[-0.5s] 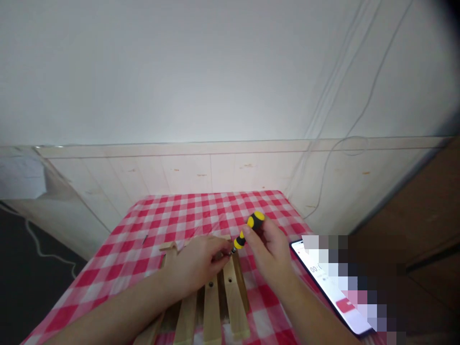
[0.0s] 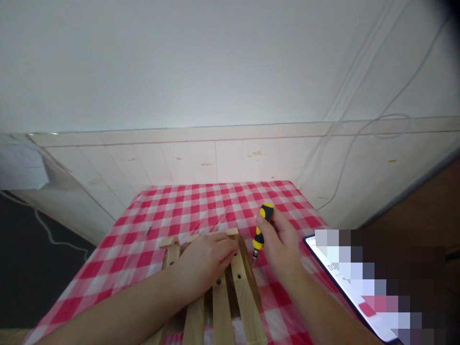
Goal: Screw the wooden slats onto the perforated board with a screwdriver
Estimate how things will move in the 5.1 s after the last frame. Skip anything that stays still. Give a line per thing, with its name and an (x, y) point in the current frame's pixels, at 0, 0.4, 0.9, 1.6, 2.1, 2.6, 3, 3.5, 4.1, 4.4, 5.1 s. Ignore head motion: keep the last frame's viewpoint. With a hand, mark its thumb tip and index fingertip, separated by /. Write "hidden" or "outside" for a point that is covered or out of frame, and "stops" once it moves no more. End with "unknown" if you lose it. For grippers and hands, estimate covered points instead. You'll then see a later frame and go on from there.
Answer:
yellow and black screwdriver: (262, 230) (257, 225) (255, 227) (253, 230) (247, 236) (257, 229) (253, 228) (242, 232) (229, 237) (228, 234) (228, 233)
left hand: (233, 249)/(238, 256) (234, 254)/(238, 256) (233, 252)/(238, 254) (225, 249)/(229, 253) (226, 250)/(231, 256) (228, 254)/(231, 264) (230, 253)/(231, 260) (227, 251)/(230, 259) stops
right hand: (256, 217)/(261, 229) (253, 219)/(253, 222) (251, 226)/(251, 213) (247, 232)/(248, 217) (245, 216)/(237, 226) (253, 219)/(250, 214) (249, 227)/(246, 218) (246, 240)/(244, 211) (231, 231)/(228, 224) (228, 231)/(226, 228) (235, 233)/(218, 222)

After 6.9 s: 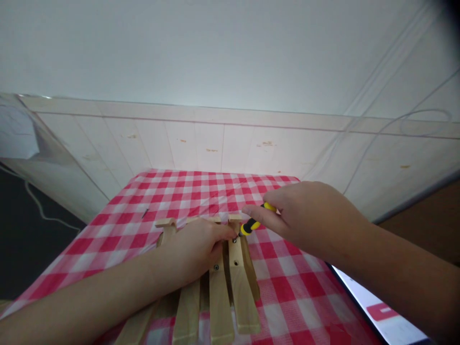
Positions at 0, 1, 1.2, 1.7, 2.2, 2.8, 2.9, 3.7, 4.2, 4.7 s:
yellow and black screwdriver: (256, 220) (250, 218) (242, 219) (253, 218) (257, 219) (251, 215) (249, 218) (248, 211) (254, 216) (250, 216)
left hand: (219, 243)/(233, 250) (226, 249)/(234, 250) stops
right hand: (246, 210)/(272, 219) (242, 213)/(254, 212) (232, 209)/(228, 198) (239, 212)/(251, 205) (250, 207)/(276, 216) (249, 203)/(251, 203) (249, 214)/(236, 197) (244, 198)/(256, 199) (250, 199)/(264, 206) (244, 205)/(264, 213)

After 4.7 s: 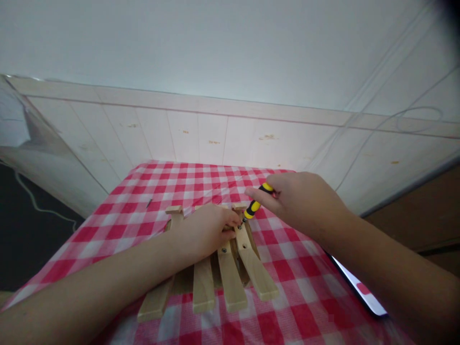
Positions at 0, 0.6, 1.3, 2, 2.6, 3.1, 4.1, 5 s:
yellow and black screwdriver: (256, 203) (253, 203) (248, 200) (251, 207) (253, 207) (255, 206) (253, 210) (247, 208)
right hand: (251, 193)/(270, 201) (249, 193)/(257, 199) (252, 202)/(240, 194) (242, 189)/(262, 199) (254, 202)/(237, 188) (254, 201)/(252, 202) (250, 207)/(236, 188) (248, 200)/(238, 193)

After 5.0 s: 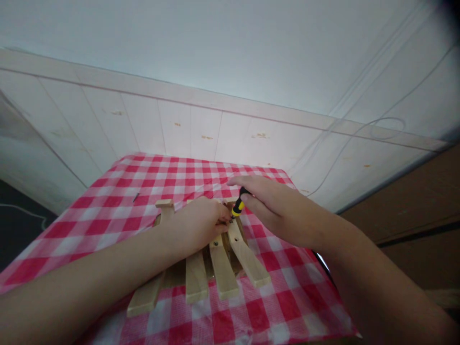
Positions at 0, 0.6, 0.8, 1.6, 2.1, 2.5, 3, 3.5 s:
yellow and black screwdriver: (240, 202) (246, 206) (236, 201) (234, 200) (246, 204) (252, 182) (238, 190) (234, 203)
left hand: (225, 226)/(227, 229) (224, 225)/(226, 229) (224, 224)/(228, 227) (224, 225)/(226, 229) (225, 225)/(227, 226) (227, 226)/(229, 229) (240, 191)/(231, 203) unknown
right hand: (242, 194)/(231, 188) (241, 194)/(245, 205) (235, 189)/(241, 197) (226, 193)/(242, 195) (243, 192)/(263, 209) (262, 185)/(259, 189) (248, 194)/(244, 189) (252, 209)/(247, 201)

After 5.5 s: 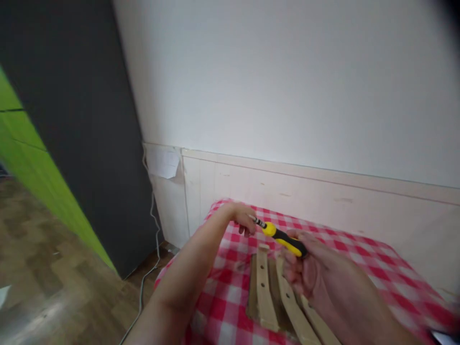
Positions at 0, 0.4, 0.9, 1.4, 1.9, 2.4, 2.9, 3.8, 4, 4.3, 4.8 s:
yellow and black screwdriver: (282, 238) (409, 296) (433, 329) (417, 320) (393, 309) (392, 308) (376, 291) (349, 288) (353, 288) (354, 286) (357, 281)
right hand: (291, 232)/(283, 238) outside/(434, 296) outside/(446, 323) outside/(435, 319) (424, 315)/(402, 312) (421, 308)/(407, 309) (384, 279)/(386, 295) (353, 281)/(330, 272) (360, 287)/(339, 279) (347, 283)/(338, 280) (366, 289)/(346, 267)

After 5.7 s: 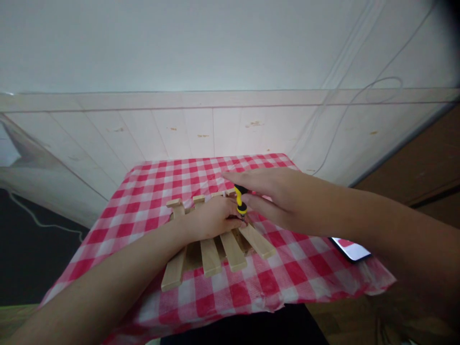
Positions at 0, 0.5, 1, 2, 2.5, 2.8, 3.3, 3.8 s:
yellow and black screwdriver: (241, 198) (246, 195) (257, 203) (245, 193) (258, 196) (263, 195) (261, 194) (271, 191)
left hand: (244, 224)/(243, 227) (245, 225)/(243, 230) (245, 224)/(244, 229) (244, 223)/(243, 227) (241, 222)/(240, 229) (241, 225)/(239, 233) (241, 231)/(240, 234) (233, 225)/(239, 225)
right hand: (240, 198)/(235, 199) (245, 191)/(245, 194) (240, 201)/(256, 208) (233, 184)/(247, 190) (253, 190)/(254, 194) (260, 184)/(257, 190) (263, 182)/(260, 188) (275, 182)/(269, 183)

